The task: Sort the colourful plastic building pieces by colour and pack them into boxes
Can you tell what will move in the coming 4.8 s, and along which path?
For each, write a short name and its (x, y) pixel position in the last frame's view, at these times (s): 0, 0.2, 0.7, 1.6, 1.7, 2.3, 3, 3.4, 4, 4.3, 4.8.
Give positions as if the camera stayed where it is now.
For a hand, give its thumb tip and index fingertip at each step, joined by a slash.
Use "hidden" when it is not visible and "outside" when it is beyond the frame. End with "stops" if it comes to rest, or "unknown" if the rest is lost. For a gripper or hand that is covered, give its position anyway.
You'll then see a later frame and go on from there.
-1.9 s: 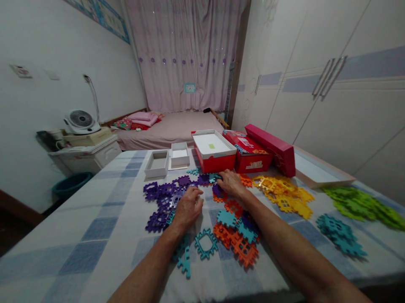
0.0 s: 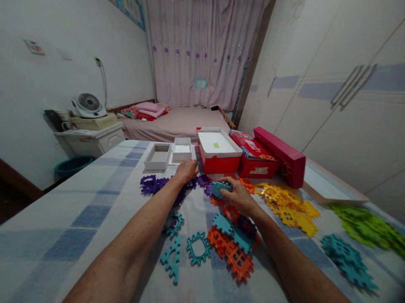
teal solid building pieces: (220, 189) (223, 188) (224, 225) (225, 211) (234, 213) (365, 253) hidden hidden hidden hidden hidden
small teal building piece: (196, 168) (192, 163) (215, 194) hidden hidden hidden hidden hidden hidden hidden hidden
teal solid square piece: (242, 240) (242, 240) (242, 240) (242, 240) (242, 240) (242, 240) (242, 240) (242, 240) (240, 235) (241, 223) (232, 213)
left hand: (196, 167)/(198, 166) (193, 167)/(194, 163) (212, 195)/(214, 190) (214, 204)/(220, 209) (213, 202)/(219, 207) (212, 203)/(215, 209) (217, 206)/(217, 212) (218, 209)/(219, 214) (216, 209)/(216, 213) (212, 210)/(215, 212) (169, 234)/(172, 219)
right hand: (222, 191)/(217, 183) (223, 189)/(220, 187) (226, 226)/(223, 222) (221, 212)/(221, 204) (229, 215)/(229, 206) (362, 250)/(355, 238) (327, 252)/(331, 231) (290, 214)/(297, 206) (241, 248)/(235, 225) (245, 231)/(238, 222) (233, 215)/(228, 208)

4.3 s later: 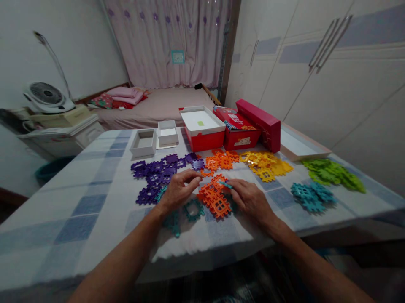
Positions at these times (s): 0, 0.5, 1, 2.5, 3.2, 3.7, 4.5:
teal solid square piece: (227, 185) (219, 177) (191, 208) (197, 209) (309, 171) (300, 182) hidden
orange lattice pieces: (218, 205) (218, 205) (218, 205) (218, 205) (218, 205) (220, 205) (205, 190)
left hand: (200, 178)/(203, 180) (166, 204)/(167, 193) (169, 199)/(169, 196) (190, 204)/(192, 206) (215, 200)/(219, 197) (220, 217)/(224, 203) (208, 198)/(208, 190)
right hand: (230, 191)/(225, 186) (218, 180)/(215, 175) (192, 211)/(192, 209) (201, 213)/(196, 193) (316, 175)/(307, 167) (303, 177)/(297, 176) (260, 196)/(253, 185)

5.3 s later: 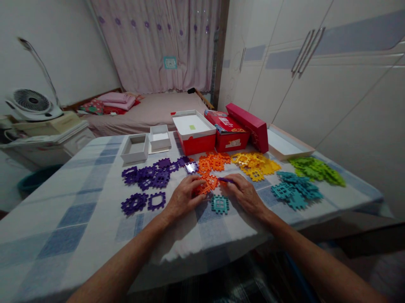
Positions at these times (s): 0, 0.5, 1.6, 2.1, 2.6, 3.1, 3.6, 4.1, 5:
orange lattice pieces: (201, 187) (166, 176) (151, 190) (151, 190) (151, 190) (151, 190) (155, 190) (152, 189) (178, 171)
purple square piece: (225, 179) (188, 188) hidden hidden hidden hidden hidden hidden hidden
teal window piece: (220, 205) (220, 205) (221, 205) (224, 214) (274, 181) hidden hidden hidden hidden
orange solid square piece: hidden hidden (226, 188) (226, 188) (226, 188) (226, 188) (223, 186) (223, 185) (219, 175)
cluster of orange pieces: hidden hidden (201, 184) (201, 184) (201, 184) (201, 184) (201, 184) (201, 184) (188, 189)
left hand: (204, 194)/(207, 183) (170, 184)/(169, 174) (194, 191)/(191, 184) (193, 191)/(191, 183) (193, 191)/(191, 184) (194, 191)/(192, 184) (166, 190)/(164, 179) (151, 196)/(149, 188) (184, 171)/(182, 164)
right hand: (228, 182)/(222, 180) (197, 180)/(193, 173) (225, 209)/(221, 203) (224, 221)/(222, 205) (271, 182)/(275, 176) (265, 163)/(267, 164) (223, 188)/(219, 177) (221, 188)/(218, 181) (191, 191)/(186, 189)

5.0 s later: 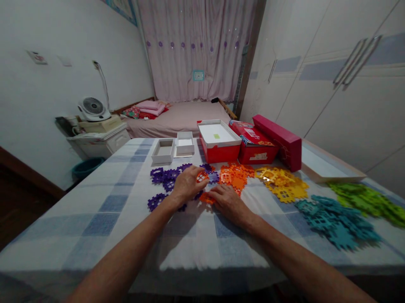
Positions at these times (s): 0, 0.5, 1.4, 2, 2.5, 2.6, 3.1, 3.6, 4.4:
cluster of orange pieces: (209, 198) (209, 201) (228, 188) (229, 190) (229, 190) (229, 190) (229, 190) hidden hidden
pile of purple pieces: (170, 182) (170, 182) (179, 183) (178, 181) (180, 182) (177, 183) (179, 194) (199, 205) (199, 208)
left hand: (207, 179)/(205, 171) (213, 182)/(215, 174) (184, 181)/(181, 172) (183, 179)/(181, 174) (174, 172)/(170, 168) (168, 171)/(162, 168) (172, 176)/(173, 173) (188, 187)/(189, 183) (196, 177)/(197, 175)
right hand: (212, 200)/(207, 198) (208, 205)/(205, 196) (226, 171)/(227, 161) (210, 173)/(211, 169) (214, 169)/(215, 161) (201, 174)/(203, 165) (179, 175)/(182, 170) (220, 193)/(217, 184) (228, 185)/(225, 182)

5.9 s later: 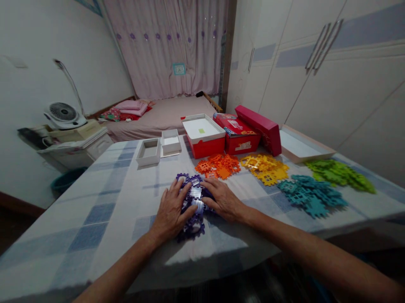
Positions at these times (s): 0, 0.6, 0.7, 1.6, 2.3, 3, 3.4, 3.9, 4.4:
pile of purple pieces: (190, 205) (188, 215) (187, 215) (192, 211) (189, 211) (198, 201) stops
handful of lime green pieces: (339, 173) (339, 173) (339, 173) (339, 173) (339, 173) (339, 173) (339, 173) (327, 165) (332, 165)
left hand: (195, 203)/(192, 183) (188, 176)/(192, 177) (187, 175)/(191, 177) (179, 170)/(184, 175) stops
right hand: (201, 199)/(199, 184) (192, 192)/(192, 186) (192, 192)/(193, 187) (212, 169)/(209, 177) (206, 175)/(208, 183) (273, 163)/(270, 154) (334, 164)/(352, 157) (321, 169)/(338, 163) (342, 166)/(343, 164)

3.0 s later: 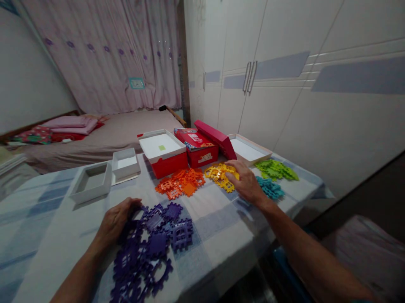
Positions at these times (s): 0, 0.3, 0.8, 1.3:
handful of lime green pieces: (276, 169) (276, 169) (269, 164) (272, 163)
right hand: (228, 172)/(224, 164) (272, 163)/(281, 156) (265, 168)/(275, 161) (277, 163)/(278, 162)

